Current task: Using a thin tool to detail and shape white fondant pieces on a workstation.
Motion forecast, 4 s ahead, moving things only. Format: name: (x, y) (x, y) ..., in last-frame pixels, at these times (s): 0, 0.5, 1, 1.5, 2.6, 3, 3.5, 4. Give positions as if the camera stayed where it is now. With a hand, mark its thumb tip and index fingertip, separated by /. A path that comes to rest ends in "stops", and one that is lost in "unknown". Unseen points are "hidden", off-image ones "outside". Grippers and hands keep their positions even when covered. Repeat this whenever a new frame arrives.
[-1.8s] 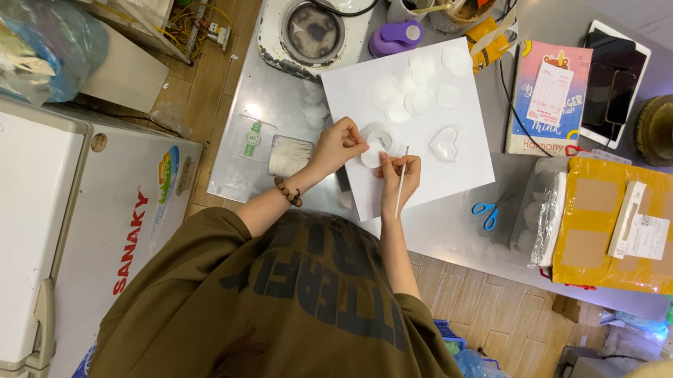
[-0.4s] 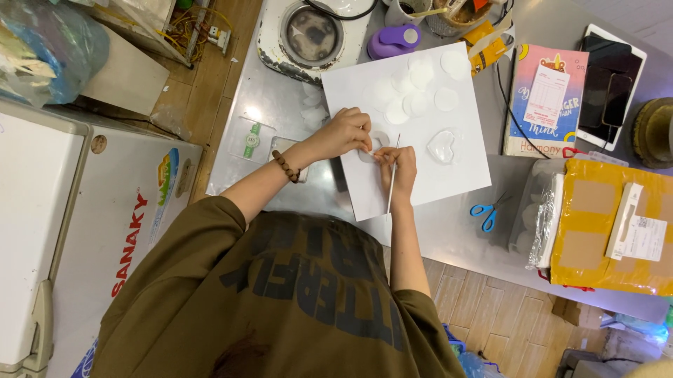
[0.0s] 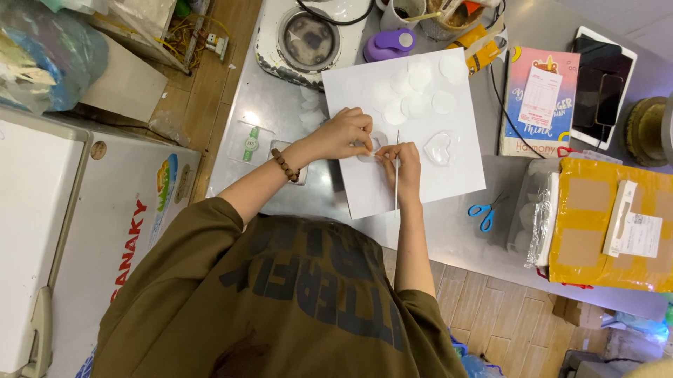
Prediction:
thin white brush: (397, 173) (414, 166) (476, 163) (456, 174) (399, 169) (466, 171) (468, 167) (444, 182)
right hand: (377, 155)/(389, 162) (399, 153)/(410, 152) (460, 143)/(448, 153) (439, 151)/(426, 154) (375, 152)/(367, 152) (451, 150)/(451, 156) (454, 149)/(453, 157) (423, 161)/(415, 165)

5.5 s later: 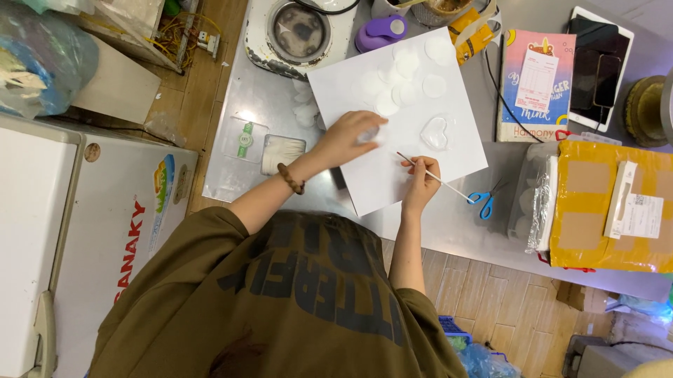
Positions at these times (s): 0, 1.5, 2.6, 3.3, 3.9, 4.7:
round ring mold with white petals: (367, 132) (377, 145) (373, 149) (368, 137) (367, 143) (369, 124)
left hand: (376, 146)/(384, 124) (354, 114)/(381, 140) (356, 144)/(374, 145) (356, 131)/(369, 133) (360, 108)/(376, 140) (366, 138)/(379, 105)

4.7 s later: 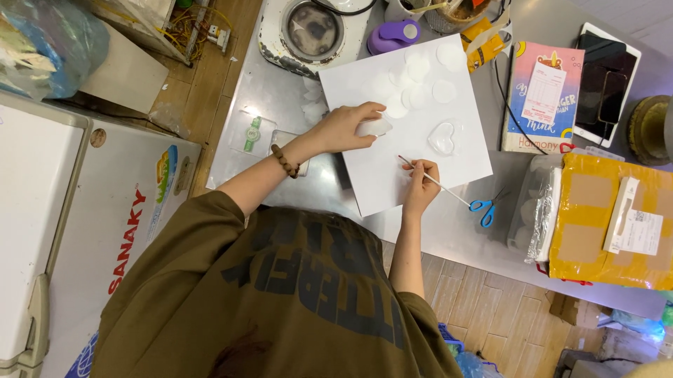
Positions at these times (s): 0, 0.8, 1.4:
round ring mold with white petals: (373, 127) (382, 145) (367, 139)
left hand: (370, 141)/(384, 109) (363, 134)/(386, 133) (356, 142)/(387, 129)

